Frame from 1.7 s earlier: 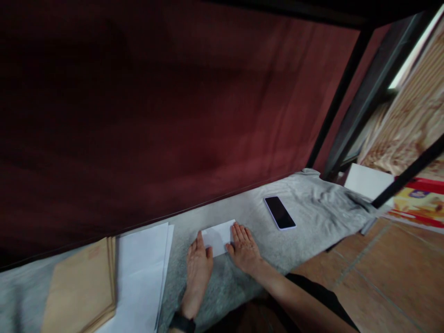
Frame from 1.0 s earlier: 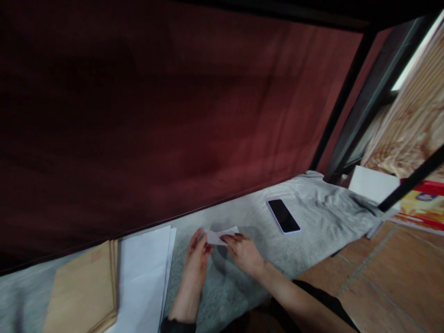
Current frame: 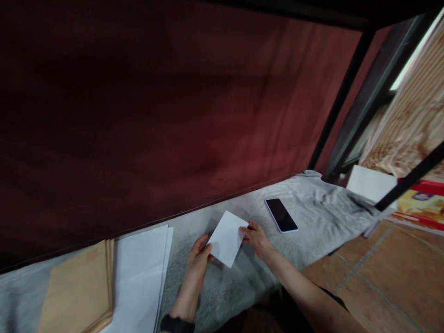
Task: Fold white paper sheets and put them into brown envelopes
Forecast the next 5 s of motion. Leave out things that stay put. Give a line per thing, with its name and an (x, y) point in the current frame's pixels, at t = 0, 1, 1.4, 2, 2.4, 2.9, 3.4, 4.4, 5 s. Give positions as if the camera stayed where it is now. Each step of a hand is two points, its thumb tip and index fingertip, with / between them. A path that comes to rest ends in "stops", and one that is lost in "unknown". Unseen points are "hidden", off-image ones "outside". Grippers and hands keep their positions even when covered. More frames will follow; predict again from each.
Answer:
folded white paper sheet: (228, 239) (223, 240) (227, 240) (227, 243) (228, 243) (229, 227) (227, 232) (223, 243) (222, 246)
left hand: (211, 243)/(209, 237) (213, 246)/(208, 248) (219, 253)/(217, 248) (210, 250)/(209, 249) (211, 251)/(209, 250) (206, 237)/(204, 237) (216, 242)/(214, 246) unknown
right hand: (239, 228)/(241, 227) (237, 231)/(233, 228) (223, 249)/(218, 236) (230, 250)/(233, 232) (237, 246)/(241, 229) (239, 231)/(233, 231) (243, 224)/(237, 217) (235, 255)/(237, 234) (243, 253)/(225, 243)

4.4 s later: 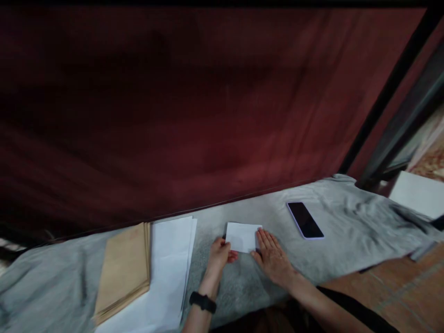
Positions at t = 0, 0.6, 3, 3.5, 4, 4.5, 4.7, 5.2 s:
folded white paper sheet: (243, 238) (242, 241) (266, 246) stops
brown envelope: (123, 266) (123, 266) (229, 223) (235, 228) (243, 236) (238, 237) (234, 238) (243, 251)
right hand: (252, 252)/(255, 232) (261, 252)/(243, 240) (248, 229)/(245, 231) (252, 228)/(249, 228) (257, 237)/(252, 235) (260, 227)/(258, 225) (271, 217)/(266, 218) unknown

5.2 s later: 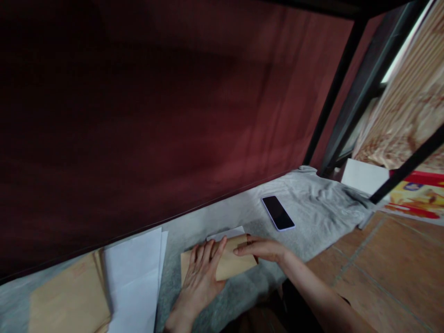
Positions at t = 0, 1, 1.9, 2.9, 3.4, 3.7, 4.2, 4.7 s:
folded white paper sheet: (228, 234) (227, 251) (234, 251) (232, 254) (228, 251) (231, 241) (226, 238) (230, 238)
brown envelope: (217, 262) (188, 258) (188, 256) (182, 262) (163, 260) (161, 271) stops
left hand: (217, 275)/(224, 240) (198, 267)/(196, 234) (193, 264)/(200, 232) (192, 272)/(189, 236) (180, 263)/(170, 235) (192, 255)/(181, 232) (221, 248)/(217, 238) (212, 243)/(214, 240)

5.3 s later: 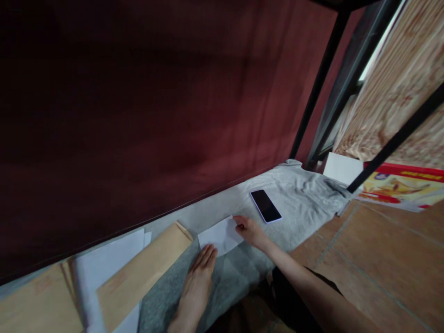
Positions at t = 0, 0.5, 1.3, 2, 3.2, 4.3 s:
folded white paper sheet: (221, 237) (220, 238) (219, 240) (217, 241) (222, 247) (219, 245)
left hand: (199, 272)/(217, 251) (213, 254)/(214, 237) (209, 259)/(204, 241) (211, 261)/(207, 244) (204, 246)/(203, 230) (219, 259)/(205, 243)
right hand: (236, 227)/(231, 220) (217, 249)/(211, 235) (237, 230)/(235, 216) (227, 239)/(224, 224) (237, 229)/(235, 231) (230, 241)/(227, 225)

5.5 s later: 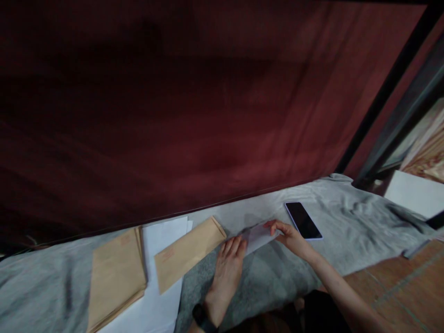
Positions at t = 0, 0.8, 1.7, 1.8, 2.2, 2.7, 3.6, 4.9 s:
folded white paper sheet: (257, 238) (252, 250) (253, 250) (256, 249) (253, 250) (253, 243) (252, 229) (250, 230)
brown envelope: (189, 253) (189, 249) (209, 245) (208, 248) (204, 250) (203, 250) (209, 242) (227, 241)
left hand: (234, 255)/(246, 240) (207, 253)/(195, 227) (219, 253)/(216, 221) (217, 255)/(214, 223) (212, 258)/(211, 225) (212, 259)/(210, 225) (218, 248)/(215, 219) (234, 251)/(230, 222)
right hand: (271, 236)/(273, 238) (255, 254)/(248, 239) (256, 230)/(251, 230) (265, 232)/(265, 227) (269, 248)/(269, 241) unknown

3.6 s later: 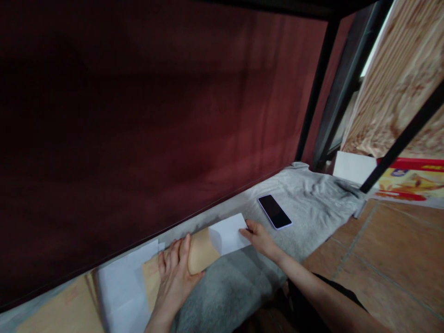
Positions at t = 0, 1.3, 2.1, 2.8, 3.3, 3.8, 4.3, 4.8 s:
brown envelope: (180, 265) (201, 258) (202, 257) (211, 230) (208, 235) (219, 244) (217, 248) (219, 248)
left hand: (197, 266)/(187, 236) (214, 264)/(204, 234) (215, 264)/(206, 235) (201, 251)/(195, 248) unknown
right hand: (240, 231)/(242, 235) (234, 244)/(229, 246) (236, 245)/(233, 238) (237, 237)/(239, 235) (232, 244)/(233, 240) (238, 249)/(237, 243) (231, 266)/(224, 247) (233, 265)/(225, 247)

